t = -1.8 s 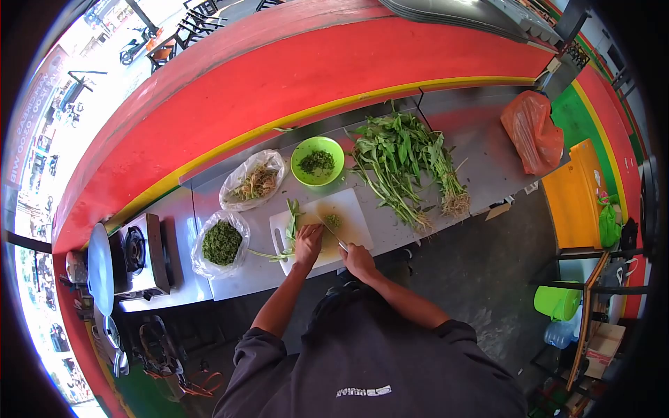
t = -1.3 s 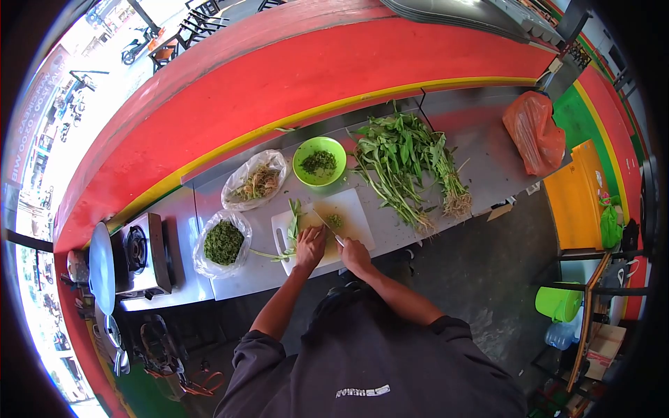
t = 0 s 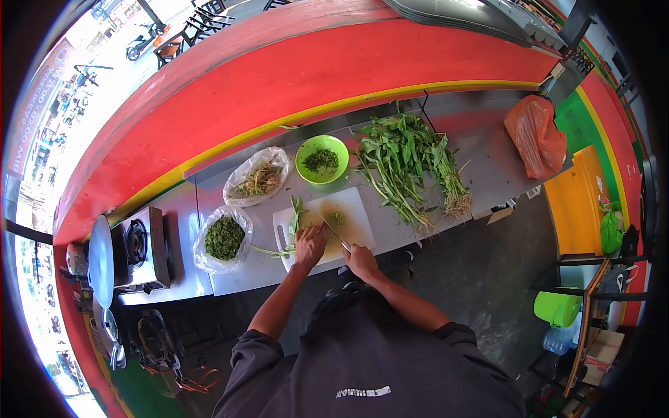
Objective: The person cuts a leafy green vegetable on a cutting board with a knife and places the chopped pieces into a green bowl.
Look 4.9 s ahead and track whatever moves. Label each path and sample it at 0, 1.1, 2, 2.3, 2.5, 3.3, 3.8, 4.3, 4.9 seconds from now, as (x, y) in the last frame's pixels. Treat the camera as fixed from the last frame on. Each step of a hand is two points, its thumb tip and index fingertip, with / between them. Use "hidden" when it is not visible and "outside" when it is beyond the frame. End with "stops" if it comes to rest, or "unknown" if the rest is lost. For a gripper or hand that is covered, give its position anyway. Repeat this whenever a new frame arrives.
kitchen knife: (338, 236) (338, 225) (340, 215) (339, 217) (339, 225) (343, 234) (350, 240) (367, 240) (355, 250)
right hand: (342, 246)/(352, 251) (343, 241)/(353, 247) (348, 235)/(353, 252) (346, 238)/(352, 253) (348, 244)/(353, 260) (358, 258)/(366, 256) (363, 262)/(373, 259) (373, 251)/(378, 243) (374, 267)/(371, 256)

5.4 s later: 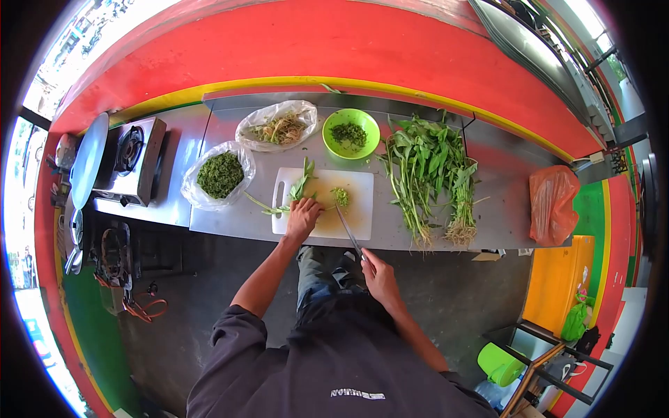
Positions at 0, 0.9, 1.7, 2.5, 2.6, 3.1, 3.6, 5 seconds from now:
kitchen knife: (348, 230) (363, 226) (351, 231) (349, 224) (349, 224) (347, 225) (346, 222) (337, 211)
long water spinach stem: (267, 208) (234, 178) (322, 212) stops
left hand: (322, 210)/(322, 206) (247, 175)/(248, 169) (327, 212)/(331, 207) stops
right hand: (363, 259)/(365, 246) (375, 255)/(376, 244) (363, 259)/(363, 244) (358, 248)/(358, 231) (360, 250)/(359, 233) (356, 253)/(356, 236) (355, 249)/(354, 231) (347, 237)/(348, 219)

